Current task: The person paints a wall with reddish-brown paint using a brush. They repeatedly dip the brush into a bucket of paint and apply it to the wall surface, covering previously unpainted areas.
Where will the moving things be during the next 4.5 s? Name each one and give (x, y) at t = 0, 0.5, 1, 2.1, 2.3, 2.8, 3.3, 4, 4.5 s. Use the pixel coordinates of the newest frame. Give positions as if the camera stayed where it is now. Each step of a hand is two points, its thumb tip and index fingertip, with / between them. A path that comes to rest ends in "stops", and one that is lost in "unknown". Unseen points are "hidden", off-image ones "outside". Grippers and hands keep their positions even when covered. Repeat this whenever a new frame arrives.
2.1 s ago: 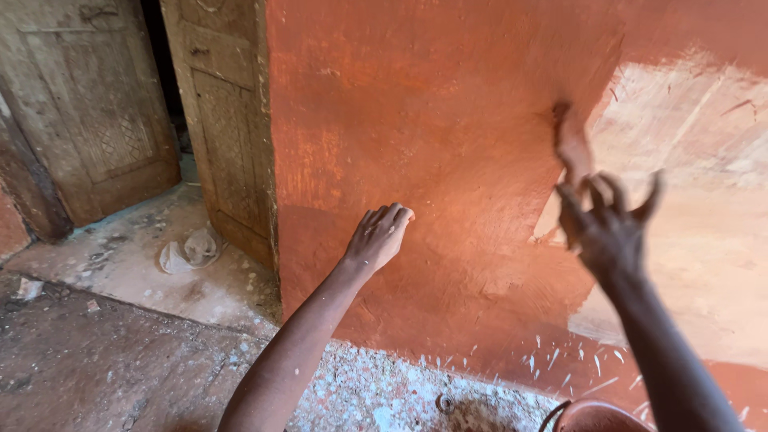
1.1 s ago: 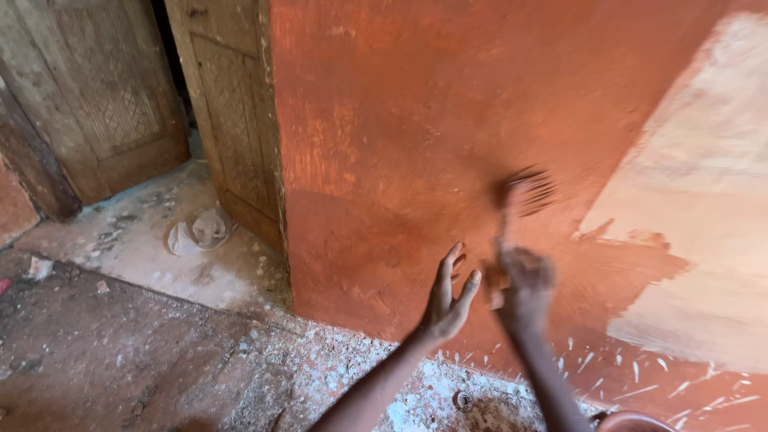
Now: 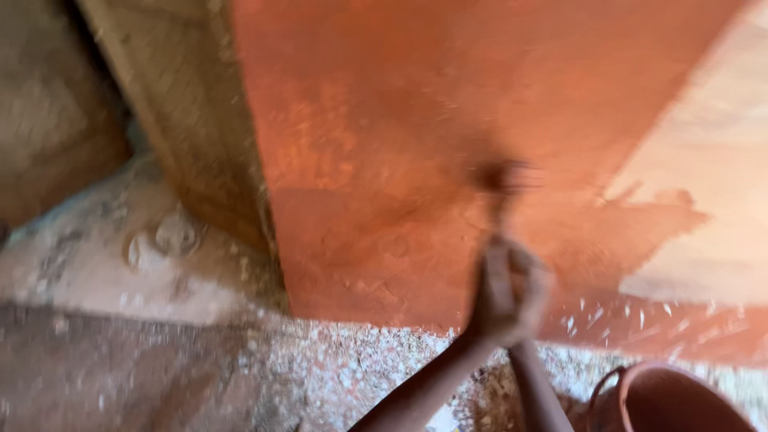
wide paint brush: (500, 202) (504, 212) (705, 276) (730, 279) (735, 290) (702, 335) (734, 394) outside outside
reddish-brown paint bucket: (672, 403) (672, 403) (672, 403) (672, 403) (672, 403) (672, 403) (672, 403) outside outside
left hand: (541, 271)/(524, 251) (578, 291)/(534, 251) (746, 334)/(715, 295) (659, 335)/(643, 321) (618, 337)/(602, 329) (620, 357)/(611, 384) (599, 360)/(587, 379) (653, 415)/outside (680, 423)/(631, 416)
right hand: (520, 277)/(534, 260) (538, 280)/(528, 272) (697, 331)/(714, 300) (737, 322)/(744, 290) (725, 326)/(731, 287) (706, 352)/(691, 332) (767, 411)/(745, 387) outside outside/(751, 418)

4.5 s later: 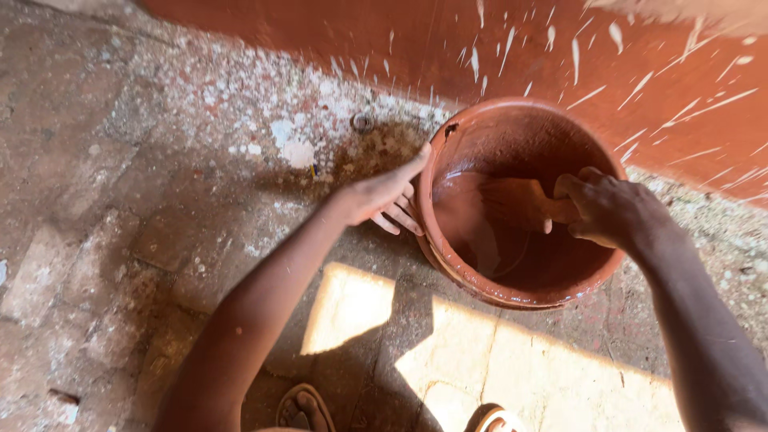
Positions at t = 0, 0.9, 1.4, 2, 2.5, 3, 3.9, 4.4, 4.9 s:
wide paint brush: (534, 206) (465, 206) (427, 217) (415, 234) (474, 220) (596, 256) (503, 227) (471, 219) (573, 236)
reddish-brown paint bucket: (523, 204) (442, 210) (417, 209) (427, 222) (407, 220) (409, 220) (409, 229) stops
left hand: (426, 149)/(427, 173) (332, 116)/(329, 159) (304, 124)/(286, 180) (391, 87)/(382, 83) (447, 111)/(450, 116) (513, 144)/(518, 143) (497, 109)/(508, 80) (540, 241)/(542, 194) (664, 283)/(669, 249)
right hand: (570, 231)/(562, 194) (503, 219)/(501, 190) (463, 221)/(458, 201) (438, 226)/(434, 216) (517, 228)/(514, 209) (658, 286)/(648, 257) (559, 215)/(553, 227) (539, 208)/(542, 219) (693, 258)/(674, 270)

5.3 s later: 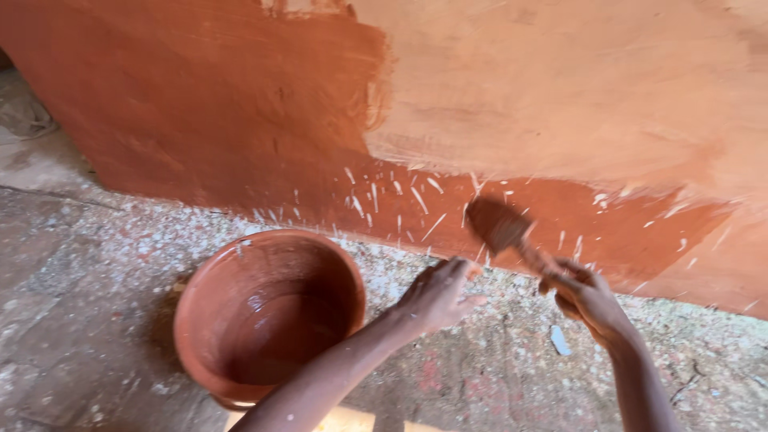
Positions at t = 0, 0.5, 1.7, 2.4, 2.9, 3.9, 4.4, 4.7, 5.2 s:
wide paint brush: (514, 238) (679, 80) (543, 207) (468, 201) (373, 190) (650, 91) (544, 68) (449, 59) (385, 83)
left hand: (482, 300)/(472, 273) (506, 220)/(483, 202) (381, 198)/(366, 189) (352, 184)/(352, 201) (330, 195)/(334, 197) (416, 167)/(408, 135) (333, 140)/(333, 117) (300, 131)/(304, 113) (318, 148)/(323, 138)
right hand: (551, 272)/(542, 262) (653, 153)/(683, 136) (538, 246)/(554, 240) (456, 229)/(472, 228) (383, 226)/(389, 212) (606, 153)/(648, 137) (505, 125)/(545, 106) (411, 114)/(451, 96) (384, 156)/(396, 116)

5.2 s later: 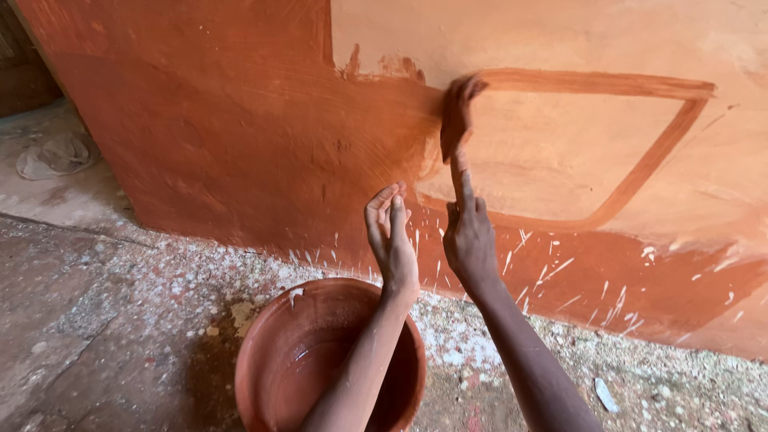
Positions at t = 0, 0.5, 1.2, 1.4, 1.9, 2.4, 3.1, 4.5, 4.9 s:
wide paint brush: (457, 138) (485, 206) (466, 252) (580, 215) (564, 226) (622, 232) (693, 258) (675, 242) (529, 238)
left hand: (396, 201)/(396, 189) (405, 219)/(406, 215) (422, 227)/(422, 223) (415, 228)/(416, 224) (458, 238)/(455, 237) (500, 258)/(495, 256) (526, 255)/(519, 254) (504, 246)/(497, 243) (500, 245)/(493, 242)
right hand: (450, 207)/(467, 169) (515, 249)/(507, 235) (502, 280)/(495, 257) (604, 265)/(605, 266) (570, 283)/(578, 261) (636, 289)/(644, 270) (667, 294)/(684, 290) (655, 281)/(675, 277) (555, 286)/(555, 267)

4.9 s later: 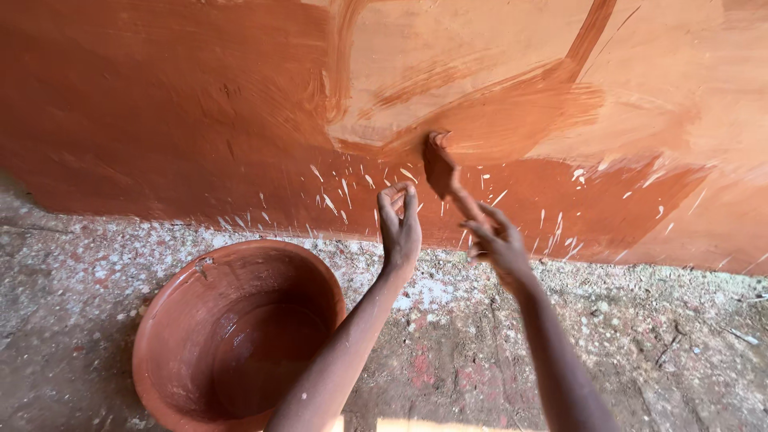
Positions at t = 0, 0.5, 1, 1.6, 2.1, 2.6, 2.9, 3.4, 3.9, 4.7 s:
wide paint brush: (448, 178) (479, 170) (494, 174) (385, 168) (386, 157) (473, 157) (363, 160) (451, 153) (382, 165) (246, 152)
left hand: (408, 189)/(405, 187) (369, 182)/(371, 180) (322, 177)/(326, 175) (305, 175)/(308, 173) (300, 178)/(303, 175) (308, 180)/(310, 176) (318, 187)/(319, 185) (353, 194)/(344, 189) (393, 206)/(378, 196) (275, 202)/(257, 190)
right hand: (474, 223)/(477, 204) (469, 215)/(489, 205) (487, 210)/(500, 204) (412, 205)/(412, 188) (389, 196)/(403, 184) (456, 197)/(474, 197) (393, 204)/(396, 187) (430, 198)/(456, 193) (405, 191)/(385, 191) (443, 189)/(413, 199)

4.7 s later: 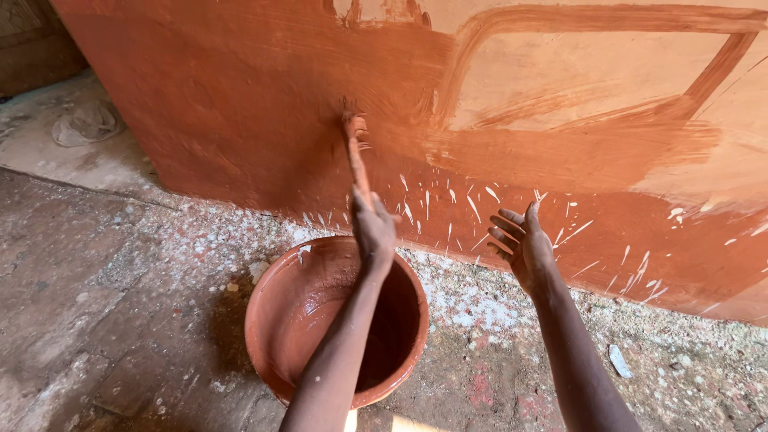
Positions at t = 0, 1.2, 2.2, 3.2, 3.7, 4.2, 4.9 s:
wide paint brush: (355, 150) (461, 193) (517, 189) (514, 199) (393, 246) (369, 311) (369, 316)
left hand: (374, 198)/(357, 185) (449, 233)/(446, 212) (483, 222)/(482, 201) (481, 230)/(482, 207) (283, 164)/(284, 163) (354, 187)/(351, 187) (376, 212)/(365, 204)
right hand: (537, 206)/(500, 213) (543, 217)/(510, 224) (528, 204)/(512, 206) (496, 199)/(480, 204) (429, 256)/(423, 228) (396, 282)/(397, 287) (416, 288)/(421, 297)

